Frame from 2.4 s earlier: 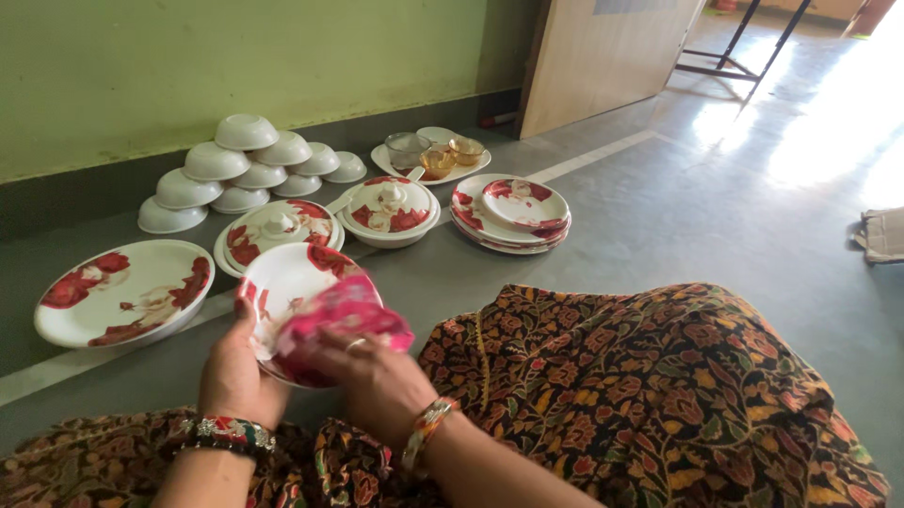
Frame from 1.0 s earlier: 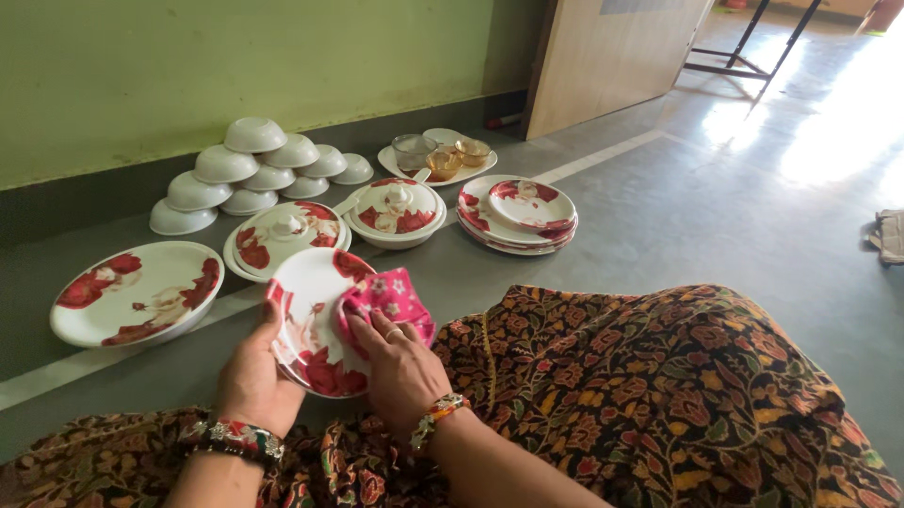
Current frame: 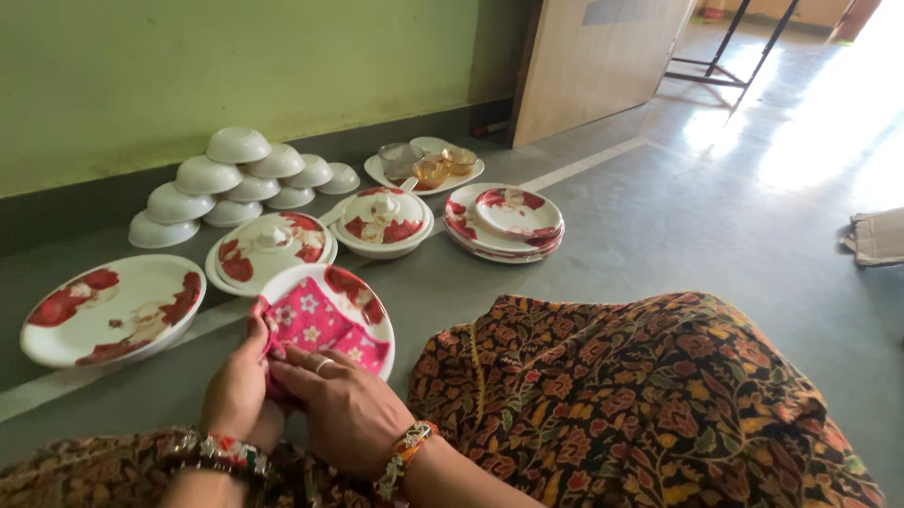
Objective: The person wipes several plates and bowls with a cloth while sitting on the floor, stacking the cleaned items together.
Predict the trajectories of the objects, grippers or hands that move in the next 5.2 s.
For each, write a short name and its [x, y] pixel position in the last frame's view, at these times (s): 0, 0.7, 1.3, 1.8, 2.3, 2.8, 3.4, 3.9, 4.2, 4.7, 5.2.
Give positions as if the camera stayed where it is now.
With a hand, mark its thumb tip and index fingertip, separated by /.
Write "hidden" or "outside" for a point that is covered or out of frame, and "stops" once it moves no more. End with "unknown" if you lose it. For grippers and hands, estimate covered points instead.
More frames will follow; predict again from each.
small white plate with red flowers: [325, 327] [274, 303] [289, 282] [310, 298] [322, 255] [409, 201] [446, 172] [453, 149] [457, 155] [481, 171] [469, 168]
pink floral cloth: [318, 325] [303, 326] [282, 269] [293, 252] [361, 256] [458, 179] [469, 140] [504, 152] [501, 145] [521, 157] [487, 145]
left hand: [249, 308]/[292, 307] [176, 308]/[229, 298] [185, 278]/[234, 265] [203, 289]/[248, 269] [226, 242]/[277, 229] [357, 146]/[392, 158] [414, 104]/[431, 127] [422, 88]/[436, 101] [428, 95]/[437, 105] [467, 111]/[488, 120] [454, 107]/[472, 120]
right hand: [303, 414]/[269, 366] [285, 389]/[264, 365] [271, 359]/[235, 311] [276, 342]/[238, 296] [362, 331]/[329, 295] [445, 226]/[431, 210] [452, 198]/[444, 153] [486, 193]/[474, 159] [485, 192]/[478, 164] [489, 183]/[492, 152] [470, 184]/[470, 154]

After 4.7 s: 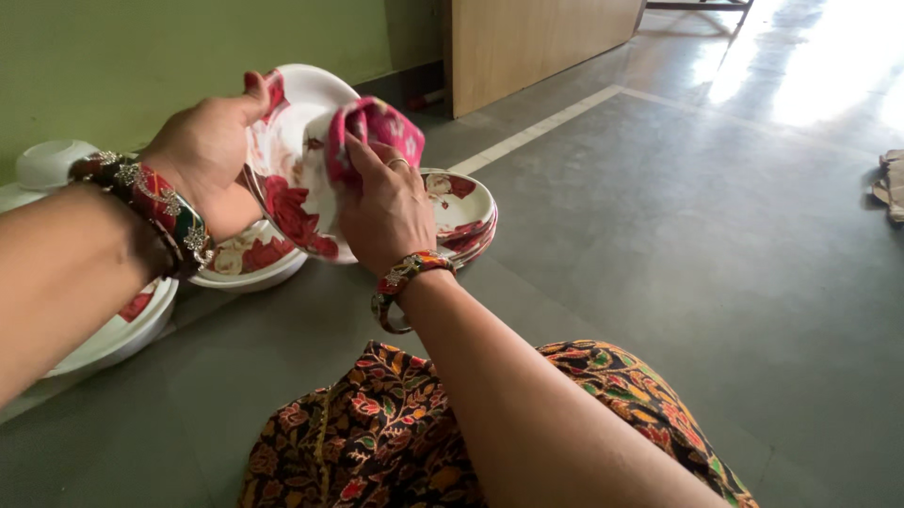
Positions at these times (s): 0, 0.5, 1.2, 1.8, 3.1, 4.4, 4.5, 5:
small white plate with red flowers: [314, 162] [301, 159] [287, 152] [292, 164] [295, 160] [288, 182] [271, 174] [263, 180]
pink floral cloth: [374, 137] [307, 125] [312, 134] [342, 154] [328, 137] [359, 152] [310, 199] [304, 208]
left hand: [268, 78]/[304, 88] [252, 74]/[287, 90] [229, 66]/[276, 85] [242, 84]/[293, 104] [254, 80]/[288, 96] [233, 103]/[284, 110] [207, 93]/[251, 103] [211, 113]/[262, 125]
right hand: [332, 178]/[329, 134] [291, 185]/[284, 141] [292, 190]/[282, 146] [315, 194]/[306, 156] [313, 197]/[303, 135] [327, 180]/[324, 139] [313, 217]/[311, 192] [309, 216]/[315, 201]

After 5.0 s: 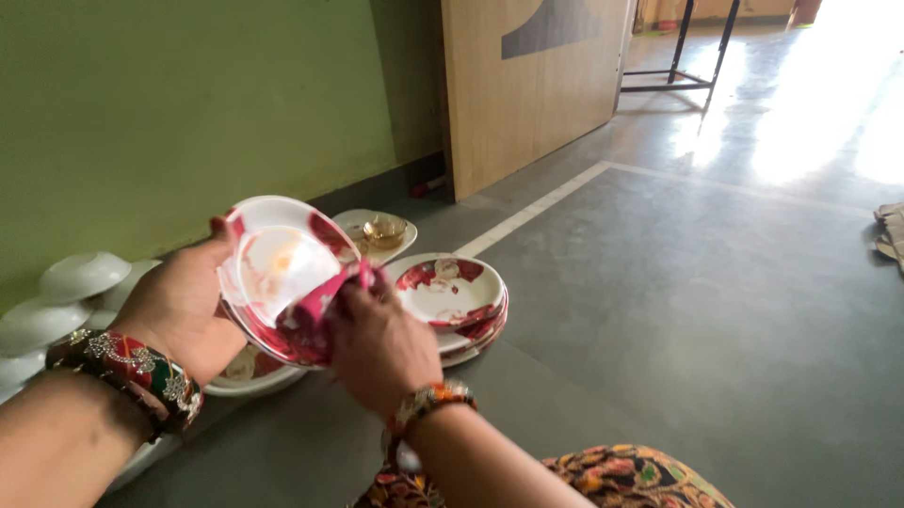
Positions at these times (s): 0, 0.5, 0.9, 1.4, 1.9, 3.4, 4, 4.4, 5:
small white plate with red flowers: [288, 279] [296, 299] [310, 310] [218, 146] [193, 202] [385, 303] [363, 320] [374, 284] [359, 224]
pink floral cloth: [328, 303] [319, 295] [324, 231] [55, 48] [99, 216] [405, 236] [379, 246] [402, 323] [379, 243]
left hand: [243, 223]/[289, 228] [269, 231]/[257, 235] [269, 234]/[291, 214] [138, 11]/[191, 50] [92, 127]/[146, 150] [373, 220]/[379, 245] [318, 231]/[325, 237] [315, 214]/[334, 246] [304, 196]/[335, 225]
right hand: [332, 311]/[338, 294] [355, 306]/[341, 278] [342, 264]/[332, 241] [40, 54]/outside [143, 261]/[130, 177] [453, 192]/[440, 209] [391, 174]/[382, 186] [462, 257]/[428, 276] [333, 238]/[342, 194]

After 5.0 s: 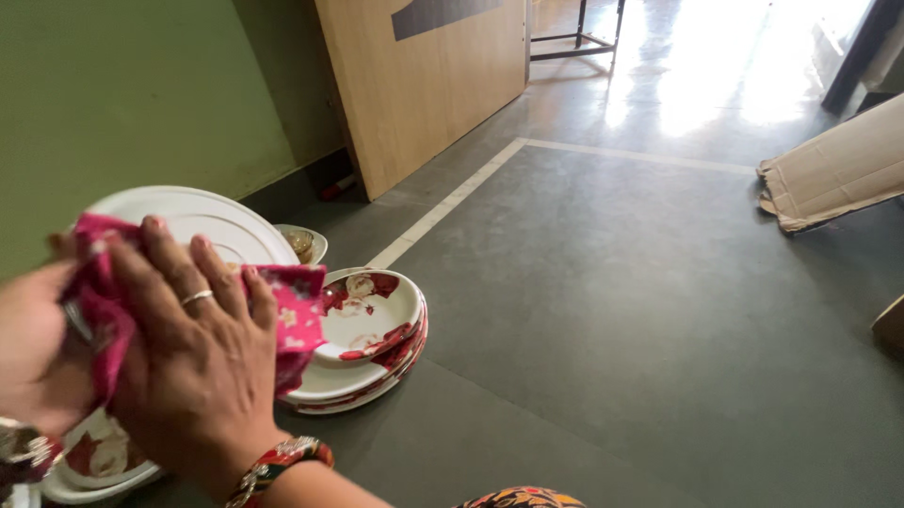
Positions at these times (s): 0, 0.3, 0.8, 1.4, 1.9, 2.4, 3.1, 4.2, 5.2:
small white plate with red flowers: [184, 275] [175, 278] [290, 280] [350, 312] [363, 315] [365, 308] [278, 372] stops
pink floral cloth: [198, 303] [242, 294] [317, 252] [395, 394] [416, 419] [409, 407] [19, 454] hidden outside
left hand: [116, 242]/[180, 265] [51, 257]/[126, 258] [257, 314]/[279, 322] [281, 333]/[306, 341] [320, 354]/[340, 362] [312, 353]/[334, 359] outside unknown
right hand: [118, 314]/[135, 251] [273, 271]/[300, 248] [340, 212]/[340, 221] [298, 339]/[303, 325] [306, 375]/[328, 369] [315, 349]/[318, 350] outside unknown

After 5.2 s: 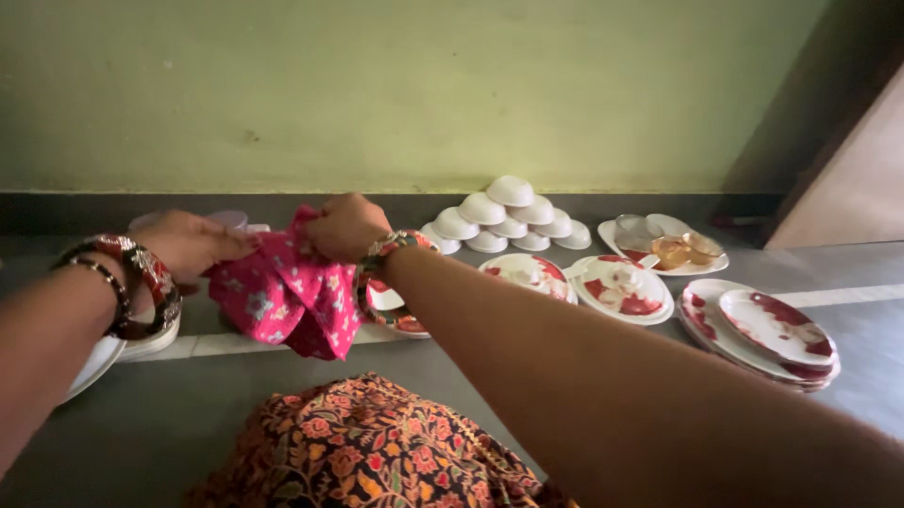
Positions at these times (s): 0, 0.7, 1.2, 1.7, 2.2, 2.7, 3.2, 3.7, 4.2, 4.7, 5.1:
pink floral cloth: [287, 294] [200, 399] [191, 405] [186, 418] [228, 344] [462, 381] [587, 442] [567, 447] [570, 438] [617, 418] [586, 403]
small white plate with red flowers: [85, 367] [85, 367] [105, 316] [114, 316] [180, 253] [548, 302] [728, 387] [684, 401] [660, 388] [665, 368] [655, 359]
cream square tray: [148, 339] [148, 339] [164, 307] [173, 315] [250, 244] [529, 297] [639, 369] [604, 381] [590, 376] [643, 387] [643, 387]
left hand: [247, 248]/[248, 248] [163, 370]/[152, 327] [122, 389]/[135, 310] [125, 387]/[160, 309] [226, 306]/[229, 236] [457, 313]/[513, 262] [587, 380]/[643, 356] [569, 390]/[627, 365] [560, 366]/[602, 336] [521, 345]/[539, 287] [513, 342]/[515, 301]
right hand: [299, 232]/[315, 237] [180, 336]/[212, 346] [173, 325]/[195, 343] [177, 336]/[216, 334] [248, 269]/[297, 262] [510, 302]/[517, 296] [630, 381]/[637, 358] [614, 393]/[621, 370] [614, 386]/[602, 388] [655, 374]/[645, 360] [610, 356]/[599, 336]

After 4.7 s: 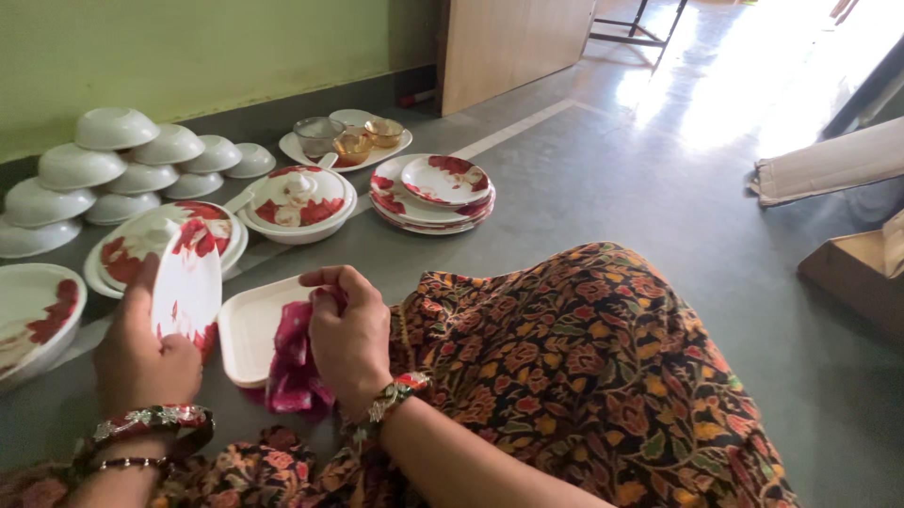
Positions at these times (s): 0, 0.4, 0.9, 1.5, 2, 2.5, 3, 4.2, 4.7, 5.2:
pink floral cloth: [297, 360] [212, 369] [205, 317] [199, 293] [230, 272] [216, 285] [186, 289] [108, 189] outside outside
small white plate with red flowers: [188, 294] [158, 286] [201, 271] [205, 286] [213, 283] [206, 285] [145, 264] [109, 242] outside outside
left hand: [164, 331]/[152, 251] [126, 336]/[126, 281] [107, 295]/[175, 266] [109, 294]/[201, 278] [115, 286]/[188, 261] [106, 286]/[184, 260] [3, 284]/[137, 231] outside/[81, 205] outside outside
right hand: [324, 294]/[309, 284] [224, 300]/[203, 282] [240, 279]/[245, 244] [191, 363]/[174, 318] [217, 323]/[221, 291] [192, 363]/[201, 305] [190, 350]/[190, 324] [56, 233]/[78, 202] outside outside

